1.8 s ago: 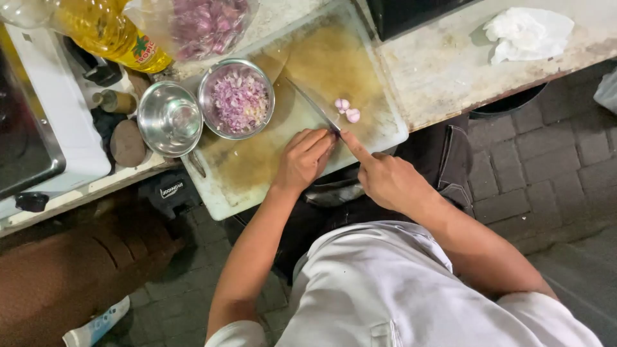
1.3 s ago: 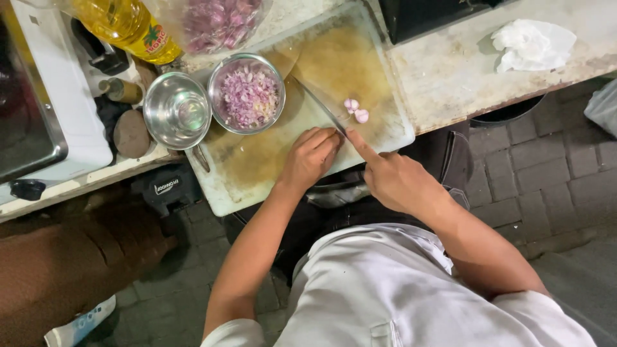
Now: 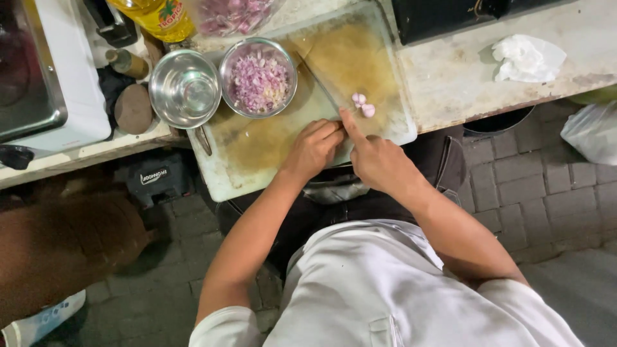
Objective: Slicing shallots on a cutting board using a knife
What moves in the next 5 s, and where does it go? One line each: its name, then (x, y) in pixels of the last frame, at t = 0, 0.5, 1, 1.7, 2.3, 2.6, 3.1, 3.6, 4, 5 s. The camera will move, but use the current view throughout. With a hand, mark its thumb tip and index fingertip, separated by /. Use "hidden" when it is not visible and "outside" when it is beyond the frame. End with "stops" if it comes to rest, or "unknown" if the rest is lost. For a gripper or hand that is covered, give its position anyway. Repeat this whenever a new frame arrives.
kitchen knife with black handle: (334, 102) (336, 104) (334, 100) (336, 106) (330, 102) (338, 110) (352, 117) (357, 123) (363, 135) (412, 136)
sliced purple shallot: hidden hidden hidden (342, 129) (340, 129) (338, 125) (348, 125) (348, 125) (354, 125) (349, 124)
left hand: (340, 132)/(345, 139) (341, 132)/(342, 142) (339, 135)/(345, 137) (338, 135)/(342, 139) (332, 138)/(338, 141) (332, 136)/(339, 134) (335, 126)/(341, 128) (335, 125)/(339, 119) (385, 165)/(389, 135) (333, 135)/(333, 110)
right hand: (358, 151)/(343, 113) (366, 155)/(350, 115) (358, 154)/(346, 112) (361, 158)/(349, 115) (357, 155)/(344, 113) (367, 160)/(352, 118) (385, 156)/(365, 118) (383, 165)/(382, 130) (380, 170)/(394, 159) (436, 174)/(427, 150)

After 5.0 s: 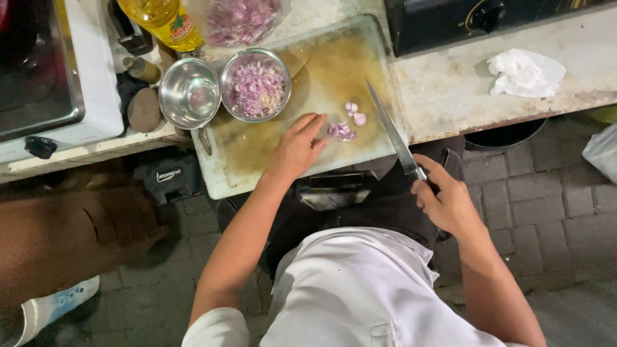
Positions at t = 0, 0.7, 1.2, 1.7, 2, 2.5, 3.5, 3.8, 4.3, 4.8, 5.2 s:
kitchen knife with black handle: (399, 145) (372, 146) (346, 122) (343, 120) (333, 103) (342, 121) (338, 123) (331, 112) (337, 127) (332, 120) (332, 129)
left hand: (325, 141)/(325, 117) (348, 147)/(339, 111) (341, 145)/(335, 123) (339, 134)/(337, 128) (334, 133)/(339, 131) (336, 134)/(339, 133) (331, 132)/(333, 133) (331, 134)/(333, 137) (333, 133)/(329, 137) (330, 141)/(329, 136) (324, 130)/(326, 136)
right hand: (421, 183)/(413, 159) (396, 179)/(387, 154) (368, 155)/(358, 130) (368, 162)/(360, 131) (360, 146)/(351, 116) (364, 161)/(358, 130) (360, 166)/(354, 133) (354, 148)/(350, 124) (359, 170)/(354, 136) (354, 155)/(348, 126) (356, 172)/(349, 137)

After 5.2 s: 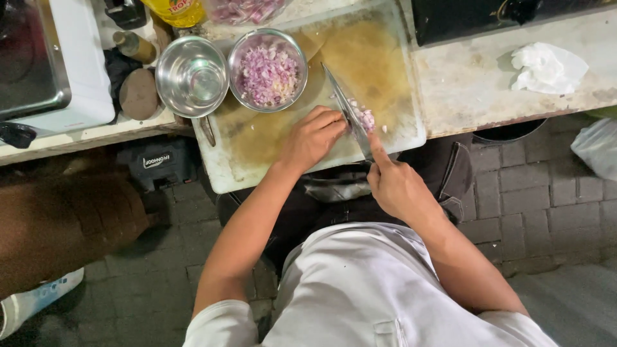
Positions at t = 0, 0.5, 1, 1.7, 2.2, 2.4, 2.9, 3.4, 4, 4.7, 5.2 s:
kitchen knife with black handle: (354, 122) (354, 109) (352, 116) (346, 109) (345, 113) (350, 117) (380, 126) (373, 122) (355, 104) (347, 102) (347, 110)
sliced purple shallot: (362, 119) (354, 128) (364, 118) (363, 115) (362, 116) (352, 119) (356, 123) (354, 122) (352, 127) (353, 132) (356, 116)
left hand: (345, 124)/(346, 129) (348, 131)/(347, 133) (350, 126)/(347, 130) (348, 127)/(344, 133) (345, 128)/(340, 137) (341, 133)/(338, 137) (328, 97)/(334, 87) (345, 118)/(350, 116) (347, 117)/(350, 123) (347, 129)/(341, 135) (348, 134)/(342, 134)
right hand: (379, 169)/(371, 132) (375, 148)/(372, 126) (377, 162)/(372, 127) (371, 156)/(364, 124) (367, 160)/(362, 126) (374, 159)/(365, 127) (406, 167)/(396, 134) (402, 158)/(388, 125) (376, 150)/(371, 118) (368, 141)/(365, 112) (367, 161)/(364, 127)

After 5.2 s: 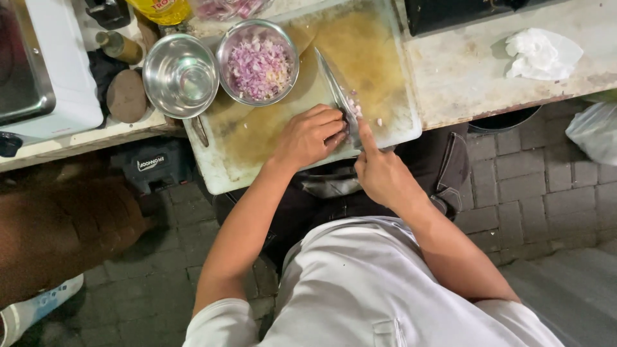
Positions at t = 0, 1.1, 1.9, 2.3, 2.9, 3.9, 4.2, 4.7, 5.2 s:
kitchen knife with black handle: (343, 106) (350, 112) (350, 99) (360, 104) (368, 102) (362, 96) (380, 107) (385, 98) (363, 96)
sliced purple shallot: (352, 112) (346, 123) (352, 123) (351, 119) (352, 116) (354, 115) (349, 115) (361, 116) (352, 118)
left hand: (345, 131)/(339, 132) (335, 129)/(337, 130) (347, 119)/(352, 112) (348, 123)/(348, 123) (339, 120)/(343, 115) (342, 122)/(344, 122) (329, 96)/(332, 81) (352, 125)/(355, 124) (341, 129)/(338, 121)
right hand: (366, 157)/(361, 123) (373, 151)/(367, 129) (377, 149)/(370, 114) (384, 144)/(379, 121) (400, 135)/(384, 101) (383, 130)/(376, 106) (411, 141)/(398, 108) (411, 124)/(399, 92) (393, 132)/(379, 101)

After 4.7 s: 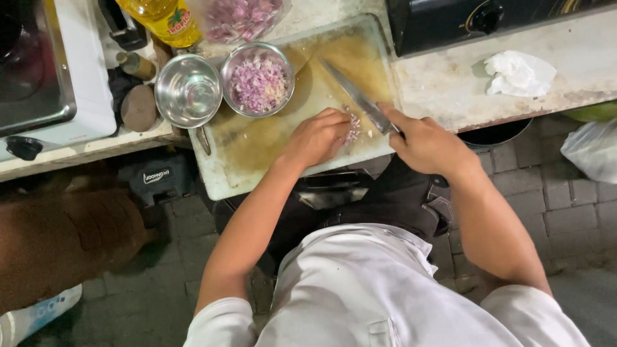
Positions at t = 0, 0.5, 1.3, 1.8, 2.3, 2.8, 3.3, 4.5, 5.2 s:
kitchen knife with black handle: (371, 110) (352, 109) (335, 113) (323, 114) (324, 118) (348, 101) (288, 102) (364, 159) (335, 172)
sliced purple shallot: (352, 128) (343, 130) (339, 134) (337, 128) (337, 133) (333, 134) (333, 134) (352, 130) (327, 120)
left hand: (344, 136)/(347, 135) (333, 139)/(331, 132) (334, 139)/(332, 140) (328, 142)/(327, 144) (325, 146)/(327, 143) (315, 120)/(313, 107) (294, 84)/(293, 85) (355, 113)/(332, 84) (345, 105)/(313, 79)
right hand: (396, 133)/(384, 105) (381, 142)/(367, 114) (356, 154)/(352, 126) (344, 161)/(341, 127) (342, 161)/(340, 127) (368, 146)/(375, 121) (307, 124)/(318, 100) (375, 185)/(376, 171) (331, 181)/(339, 173)

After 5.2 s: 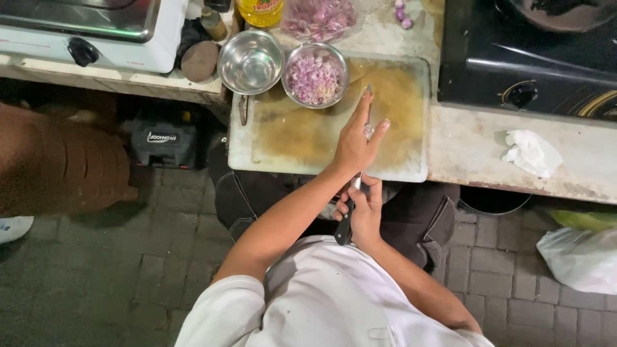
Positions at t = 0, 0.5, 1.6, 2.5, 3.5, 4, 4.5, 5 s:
kitchen knife with black handle: (356, 181) (357, 176) (346, 185) (381, 183) (341, 141) (453, 188) (419, 220) (422, 217)
left hand: (388, 124)/(369, 93) (321, 21)/outside (372, 124)/(343, 103) (291, 21)/(322, 20) (287, 20)/(304, 20) (353, 42)/(355, 38) (417, 16)/outside (379, 41)/(393, 26)
right hand: (349, 188)/(359, 183) (370, 219)/(371, 205) (346, 190)/(350, 181) (392, 221)/(391, 214) (351, 174)/(354, 161) (446, 223)/(455, 209) (424, 253)/(428, 236) (429, 249)/(430, 234)

